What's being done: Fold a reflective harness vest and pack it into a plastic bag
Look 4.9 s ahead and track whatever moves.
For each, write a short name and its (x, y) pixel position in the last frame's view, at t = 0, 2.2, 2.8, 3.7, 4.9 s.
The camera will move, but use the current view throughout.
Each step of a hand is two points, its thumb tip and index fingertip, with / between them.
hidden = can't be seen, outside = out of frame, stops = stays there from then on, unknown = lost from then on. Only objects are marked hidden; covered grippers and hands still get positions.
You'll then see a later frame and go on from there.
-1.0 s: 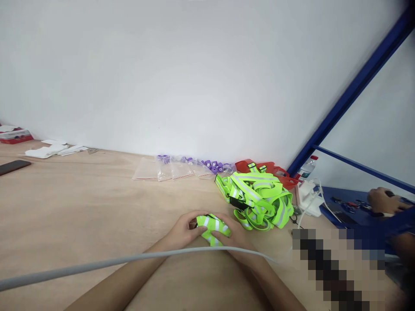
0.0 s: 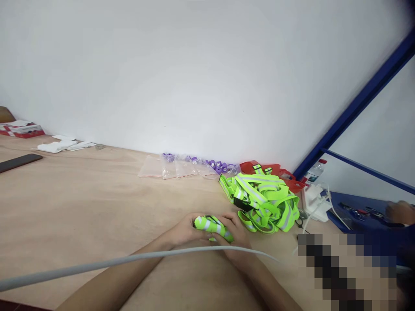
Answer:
neon green reflective harness vest: (213, 227) (216, 235) (211, 230) (208, 227) (208, 225)
left hand: (214, 239)/(218, 227) (212, 245)/(217, 236) (213, 236)/(216, 225) (212, 221)/(211, 217) (211, 217)/(212, 213)
right hand: (216, 231)/(212, 217) (223, 224)/(217, 217) (218, 227)/(208, 216) (206, 240)/(208, 210) (214, 235)/(210, 211)

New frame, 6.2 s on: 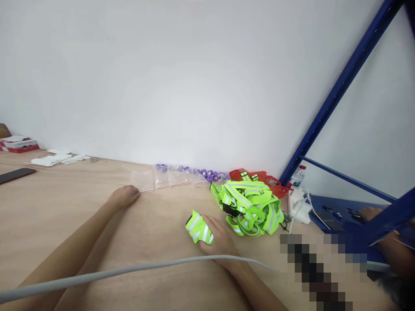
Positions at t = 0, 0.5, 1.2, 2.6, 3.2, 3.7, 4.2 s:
neon green reflective harness vest: (199, 228) (198, 231) (178, 267) (187, 252) (190, 245) (196, 237) (205, 235)
clear plastic zip bag: (143, 181) (154, 190) (184, 213) (179, 208) (172, 212) (172, 206) (188, 196)
right hand: (206, 239)/(201, 215) (204, 241)/(198, 216) (183, 285)/(177, 246) (196, 268)/(186, 230) (195, 258)/(188, 228) (198, 251)/(193, 222) (206, 228)/(199, 221)

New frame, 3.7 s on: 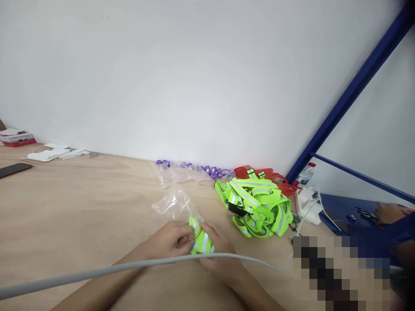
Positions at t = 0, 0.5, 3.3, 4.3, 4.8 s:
neon green reflective harness vest: (201, 238) (211, 237) (213, 237) (210, 236) (209, 235)
clear plastic zip bag: (176, 209) (195, 198) (204, 202) (205, 205) (206, 205)
left hand: (188, 242)/(182, 246) (193, 232)/(189, 231) (206, 260)/(206, 232) (215, 263)/(207, 232) (217, 263)/(208, 232)
right hand: (204, 254)/(198, 223) (213, 230)/(204, 221) unknown

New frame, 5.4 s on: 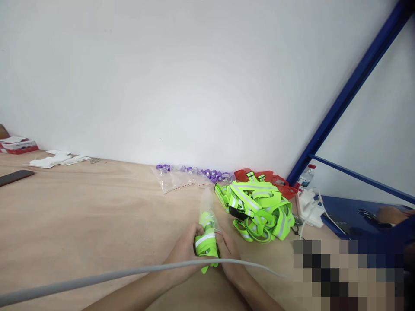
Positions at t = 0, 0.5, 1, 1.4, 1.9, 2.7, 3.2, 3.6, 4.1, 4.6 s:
neon green reflective harness vest: (207, 241) (204, 242) (207, 235) (207, 234) (205, 235) (207, 236) (202, 232) (199, 229) (197, 230) (192, 230)
clear plastic zip bag: (207, 213) (207, 215) (210, 212) (210, 212) (202, 212) (200, 217) (198, 229) (198, 223) (198, 230) (194, 232)
left hand: (211, 260)/(202, 240) (210, 255)/(197, 237) (206, 241)/(200, 229) (203, 235)/(200, 223) (205, 236)/(195, 235) (201, 236)/(194, 244) (207, 260)/(202, 265) (201, 239)/(195, 247) (207, 256)/(202, 263) (200, 241)/(196, 248)
right hand: (214, 231)/(209, 237) (212, 234)/(208, 245) (215, 229)/(213, 239) (214, 229)/(213, 238) (200, 251)/(209, 229) (204, 244)/(210, 224) (208, 235)/(218, 233) (206, 237)/(214, 236) (206, 246)/(218, 247) (201, 254)/(208, 240)

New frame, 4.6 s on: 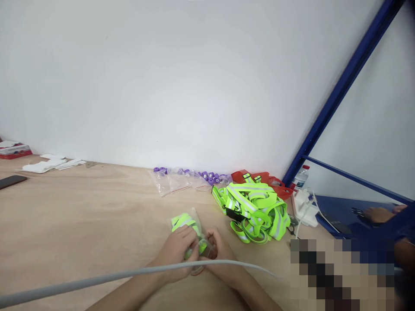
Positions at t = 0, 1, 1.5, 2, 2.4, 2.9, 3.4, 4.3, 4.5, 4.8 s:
neon green reflective harness vest: (189, 232) (195, 229) (195, 226) (195, 225) (194, 225) (194, 224) (192, 233) (199, 243) (191, 270) (192, 272)
clear plastic zip bag: (191, 235) (195, 233) (195, 232) (195, 231) (195, 232) (194, 230) (193, 239) (199, 239) (192, 267) (192, 267)
left hand: (197, 244)/(193, 251) (193, 259)/(207, 234) (190, 246)/(204, 231) (196, 250)/(198, 254) (196, 258)/(196, 266) (193, 249)/(190, 255) (189, 230)/(189, 233) (196, 241)/(197, 234) (191, 230)/(191, 243) (194, 230)/(198, 231)
right hand: (198, 256)/(205, 243) (210, 254)/(211, 249) (211, 245)/(205, 240) (207, 247)/(203, 247) (207, 258)/(199, 255) (205, 256)/(193, 247) (204, 250)/(197, 238) (217, 238)/(212, 237) (216, 234)/(211, 239) (213, 232)/(212, 241)

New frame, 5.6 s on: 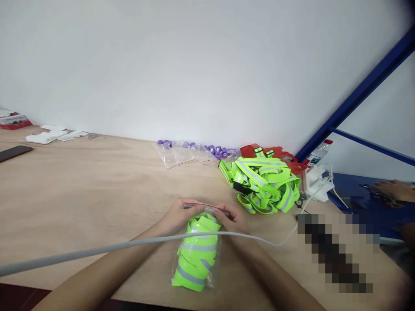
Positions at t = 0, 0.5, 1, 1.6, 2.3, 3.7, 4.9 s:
neon green reflective harness vest: (196, 252) (195, 258) (196, 264) (196, 265) (196, 265) stops
clear plastic zip bag: (197, 248) (196, 253) (197, 259) (197, 261) stops
left hand: (208, 207)/(209, 210) (209, 212)/(210, 214) (212, 217)/(208, 221) (211, 216)/(208, 219) (210, 217)/(206, 219) (212, 218)/(207, 220) (213, 221)/(207, 223)
right hand: (212, 209)/(212, 215) (210, 212)/(214, 217) (205, 215)/(212, 222) (207, 214)/(210, 222) (207, 214)/(208, 224) (205, 217)/(210, 224) (204, 220)/(210, 224)

